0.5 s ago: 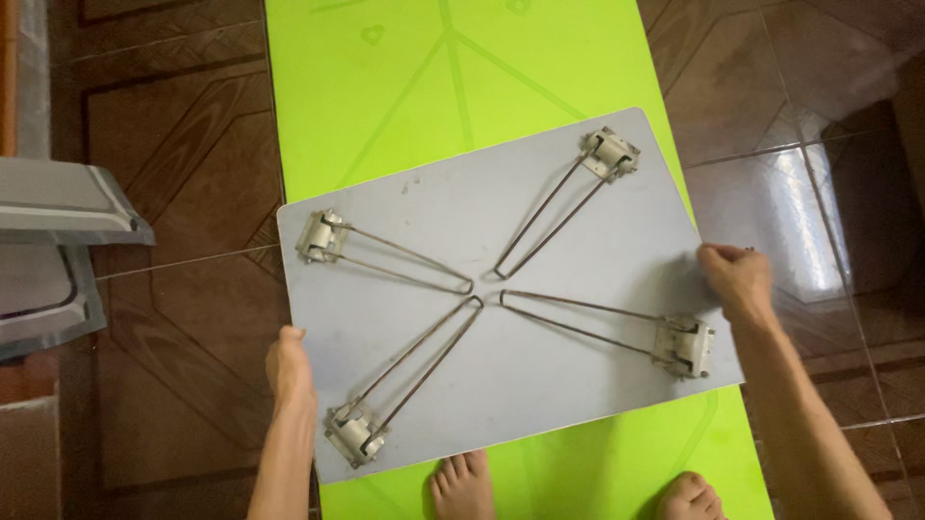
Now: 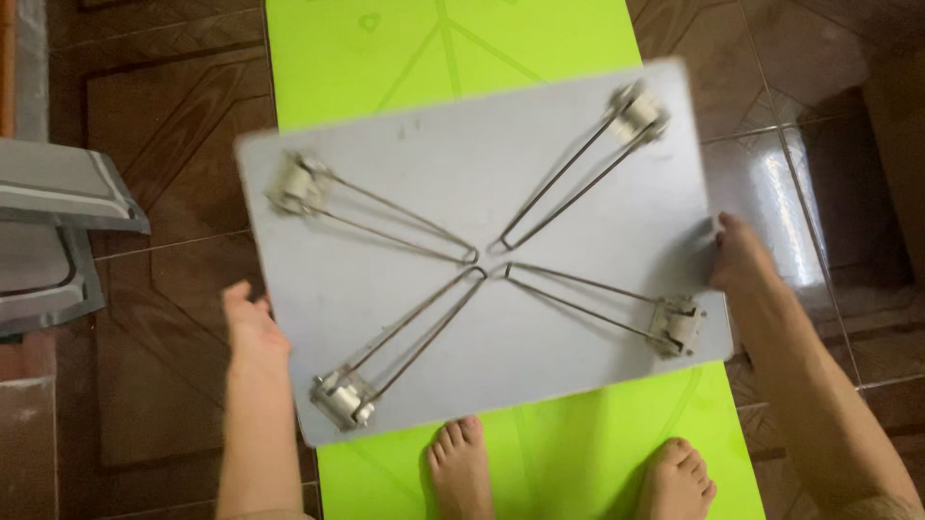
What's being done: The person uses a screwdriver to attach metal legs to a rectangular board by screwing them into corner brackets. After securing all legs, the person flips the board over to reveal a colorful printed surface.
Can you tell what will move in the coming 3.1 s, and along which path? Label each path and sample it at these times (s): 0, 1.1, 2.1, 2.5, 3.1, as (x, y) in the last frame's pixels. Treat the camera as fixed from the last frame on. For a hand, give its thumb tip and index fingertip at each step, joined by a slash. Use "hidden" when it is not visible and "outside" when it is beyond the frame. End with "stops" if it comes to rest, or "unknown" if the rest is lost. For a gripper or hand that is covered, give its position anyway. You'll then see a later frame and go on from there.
folding lap table with cartoon-printed top: (488, 257) (502, 297) (494, 287) (504, 276) (504, 276)
left hand: (244, 281)/(285, 284) (293, 291)/(299, 290) (293, 293)/(262, 288) (459, 362)/(438, 340) (557, 421)/(520, 339)
right hand: (721, 214)/(699, 230) (705, 243)/(698, 207) (691, 333)/(709, 317) (672, 488)/(679, 475) (674, 476)/(680, 469)

